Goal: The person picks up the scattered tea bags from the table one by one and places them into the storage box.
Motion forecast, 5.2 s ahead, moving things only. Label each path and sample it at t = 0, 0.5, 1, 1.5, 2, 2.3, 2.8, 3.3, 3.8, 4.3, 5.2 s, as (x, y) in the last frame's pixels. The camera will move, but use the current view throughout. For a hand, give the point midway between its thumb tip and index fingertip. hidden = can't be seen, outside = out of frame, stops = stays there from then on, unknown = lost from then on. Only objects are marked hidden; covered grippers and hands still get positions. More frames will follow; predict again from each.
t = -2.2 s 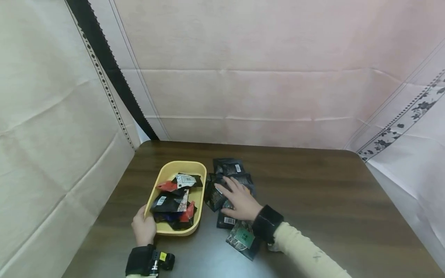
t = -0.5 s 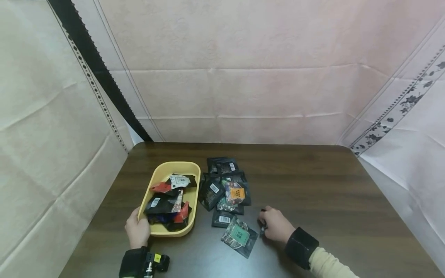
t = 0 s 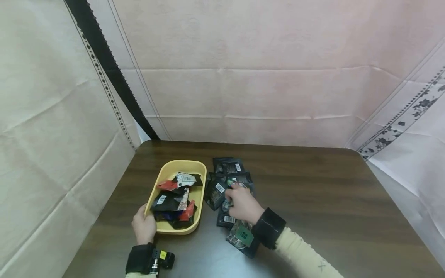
green-label tea bag: (228, 202) (180, 202) (185, 200) stops
orange-label tea bag: (243, 183) (243, 183) (243, 183) (243, 183) (243, 183) (234, 187) (233, 185) (195, 187) (170, 198) (177, 194) (177, 194)
right hand: (231, 207) (185, 201) (165, 203) (198, 194) (232, 191) (234, 192) (236, 183) (197, 185) (166, 197) (182, 190) (210, 194)

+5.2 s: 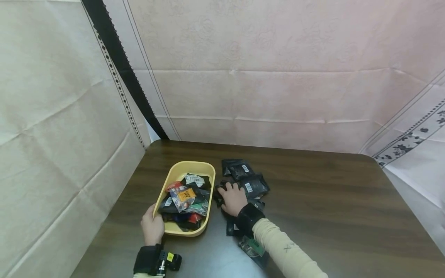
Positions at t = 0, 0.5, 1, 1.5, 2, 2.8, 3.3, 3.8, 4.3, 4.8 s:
black tea bag with barcode: (220, 195) (221, 189) (211, 187) (175, 197) stops
black tea bag with barcode: (254, 186) (254, 186) (254, 186) (254, 186) (254, 186) (246, 184) (252, 181) (236, 175) (193, 181) (193, 182)
right hand: (218, 197) (220, 189) (206, 188) (170, 199) (176, 195) (240, 181) (252, 179) (236, 172) (193, 178) (176, 184)

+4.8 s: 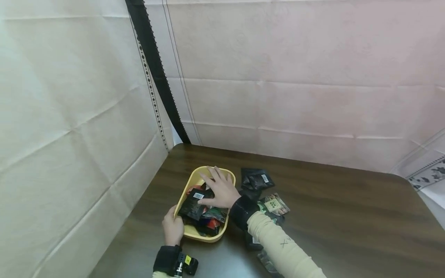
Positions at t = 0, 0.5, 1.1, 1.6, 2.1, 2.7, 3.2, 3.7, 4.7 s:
pale yellow-label tea bag: (276, 205) (276, 205) (272, 205) (284, 202) (270, 193) (224, 191) (205, 190) stops
right hand: (198, 187) (240, 188) (263, 205) (280, 202) (267, 193) (223, 192) (195, 196) (210, 197) (271, 218)

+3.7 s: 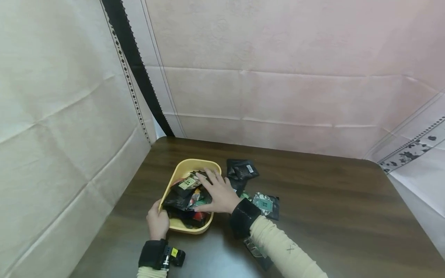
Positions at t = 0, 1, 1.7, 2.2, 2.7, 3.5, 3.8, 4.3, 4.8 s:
teal-label tea bag: (266, 205) (260, 208) (265, 200) (243, 186) (205, 184) (193, 184) stops
right hand: (195, 191) (256, 208) (264, 201) (242, 188) (205, 185) (190, 176) (211, 187) (251, 220) (256, 258)

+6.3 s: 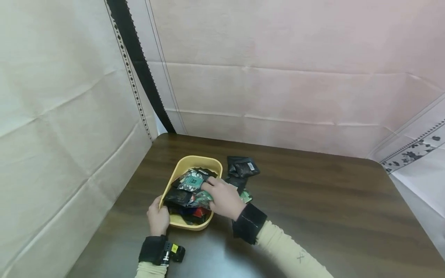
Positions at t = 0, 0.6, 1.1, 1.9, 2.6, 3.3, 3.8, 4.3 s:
green-label tea bag: (205, 197) (193, 188) stops
black tea bag with barcode: (247, 167) (247, 167) (247, 167) (240, 167) (223, 155) (198, 170) stops
right hand: (206, 194) (190, 184) (232, 167) (239, 169) (224, 156) (196, 163) (229, 164) (225, 173)

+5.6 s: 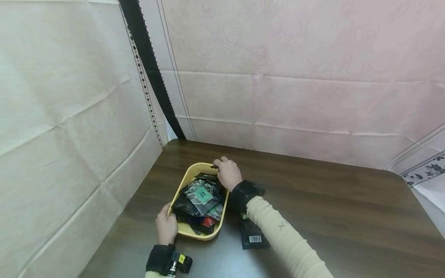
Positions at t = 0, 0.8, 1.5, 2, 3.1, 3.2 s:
black tea bag with barcode: (216, 166) (188, 177) stops
black tea bag with barcode: (257, 192) (257, 192) (244, 195) (246, 194) (211, 163) (211, 161)
right hand: (215, 167) (203, 176) (239, 188) (241, 194) (204, 167) (205, 165)

